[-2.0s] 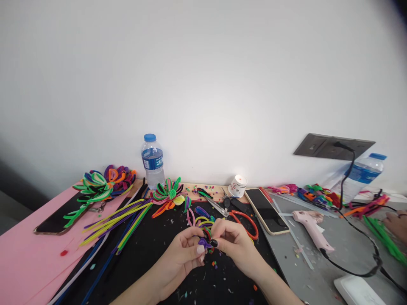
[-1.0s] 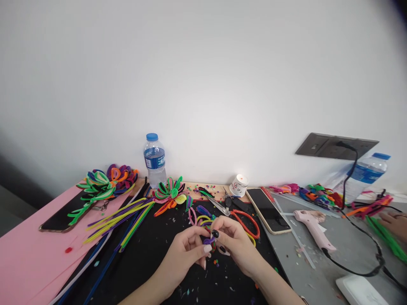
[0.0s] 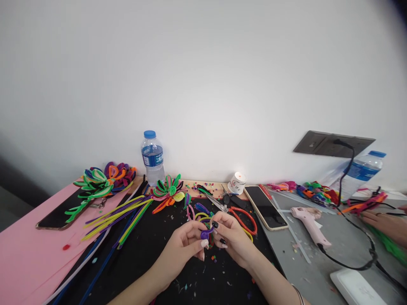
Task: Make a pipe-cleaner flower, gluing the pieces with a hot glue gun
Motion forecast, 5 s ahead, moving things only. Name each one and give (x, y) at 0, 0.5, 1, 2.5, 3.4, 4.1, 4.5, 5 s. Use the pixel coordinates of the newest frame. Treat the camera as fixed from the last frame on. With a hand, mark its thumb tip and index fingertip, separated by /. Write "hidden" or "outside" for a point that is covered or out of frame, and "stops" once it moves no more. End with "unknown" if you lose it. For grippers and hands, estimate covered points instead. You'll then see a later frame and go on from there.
purple pipe-cleaner coil: (206, 234) (205, 236) (208, 244) (204, 239) stops
left hand: (210, 241)/(208, 233) (207, 243)/(206, 236) (210, 252)/(211, 244) (204, 243)/(205, 242) (203, 244)/(206, 245) (203, 244)/(206, 245) (203, 244)/(206, 246) (206, 247)/(208, 243)
right hand: (214, 223)/(217, 227) (212, 226)/(215, 230) (213, 228)/(216, 233) (212, 232)/(215, 235) (211, 233)/(215, 237) (210, 233)/(215, 238) (210, 234)/(215, 238) (210, 231)/(215, 234)

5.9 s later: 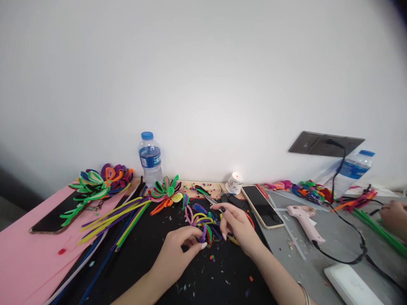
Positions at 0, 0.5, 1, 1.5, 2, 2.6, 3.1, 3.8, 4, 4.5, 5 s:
purple pipe-cleaner coil: (203, 236) (200, 230) (198, 226) (198, 227) (200, 229) (200, 229) (200, 229) (201, 230) stops
pink hot glue gun: (305, 219) (306, 209) (306, 203) (241, 226) (235, 228) (235, 227) (235, 228) stops
left hand: (202, 244)/(205, 242) (201, 237)/(201, 234) (199, 235)/(198, 233) (200, 234)/(199, 232) (200, 237)/(200, 233) (200, 238)/(200, 234) (200, 238)/(200, 234) (201, 239)/(201, 236) stops

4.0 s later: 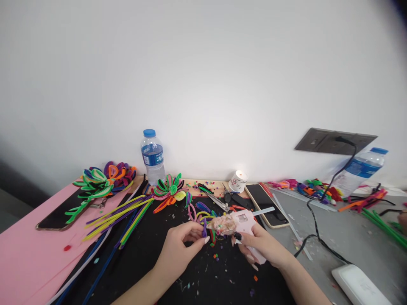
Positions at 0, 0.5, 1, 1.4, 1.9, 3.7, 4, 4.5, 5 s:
purple pipe-cleaner coil: (205, 230) (205, 230) (205, 232) (206, 232) (206, 232) (206, 234) (209, 237) (216, 248) (217, 248)
pink hot glue gun: (242, 227) (243, 227) (244, 226) (244, 225) (244, 224) hidden (313, 217) stops
left hand: (205, 238)/(204, 235) (205, 239)/(205, 236) (205, 241)/(206, 238) (205, 241)/(207, 237) (206, 241)/(207, 236) (206, 241)/(207, 236) (209, 245)/(210, 240) (216, 261)/(217, 255) (218, 263)/(218, 257)

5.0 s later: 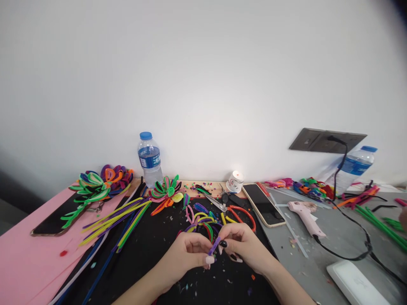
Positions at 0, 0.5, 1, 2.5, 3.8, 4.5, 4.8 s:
purple pipe-cleaner coil: (214, 247) (214, 247) (212, 245) (208, 239) (216, 227) (216, 227) (214, 231)
left hand: (215, 263)/(215, 257) (216, 262)/(215, 257) (215, 256)/(215, 253) (208, 245)/(207, 244) (205, 239)/(212, 235) (206, 242)/(214, 233) (207, 242)/(215, 234)
right hand: (220, 243)/(220, 243) (221, 244)/(220, 247) (220, 244)/(215, 247) (212, 243)/(212, 244) (219, 229)/(218, 226) (220, 229)/(219, 229) (217, 233)/(214, 235)

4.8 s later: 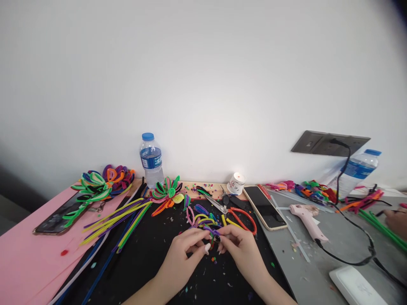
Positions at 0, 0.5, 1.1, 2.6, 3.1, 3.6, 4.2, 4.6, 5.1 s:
left hand: (207, 245)/(216, 236) (208, 244)/(216, 234) (208, 247)/(217, 239) (209, 252)/(219, 235) (205, 240)/(207, 234) (206, 239)/(212, 242) (204, 236)/(208, 241) stops
right hand: (217, 235)/(215, 237) (220, 237)/(215, 239) (221, 240)/(216, 245) (219, 237)/(217, 237) (217, 243)/(214, 240) (219, 241)/(214, 238) (217, 244)/(214, 242) (217, 243)/(215, 235) (218, 238)/(215, 241)

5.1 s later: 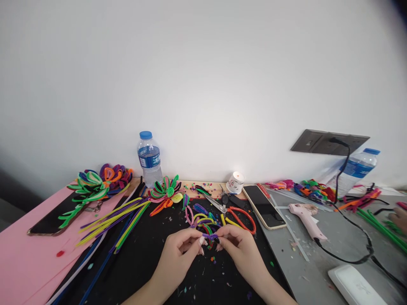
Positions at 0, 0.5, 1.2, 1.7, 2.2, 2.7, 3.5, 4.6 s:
purple pipe-cleaner coil: (211, 236) (210, 240) (210, 242) (211, 238) (211, 244) (211, 247) hidden (211, 246)
left hand: (204, 238)/(207, 244) (204, 242)/(209, 250) (201, 244)/(209, 249) (204, 242)/(209, 249) (203, 247)/(212, 251) (203, 249)/(211, 257) (198, 256)/(202, 266) (202, 247)/(210, 250)
right hand: (218, 238)/(214, 241) (220, 240)/(216, 248) (217, 244)/(211, 247) (217, 242)/(216, 240) (219, 243)/(214, 246) (218, 245)/(212, 252) (216, 251)/(211, 261) (217, 247)/(214, 250)

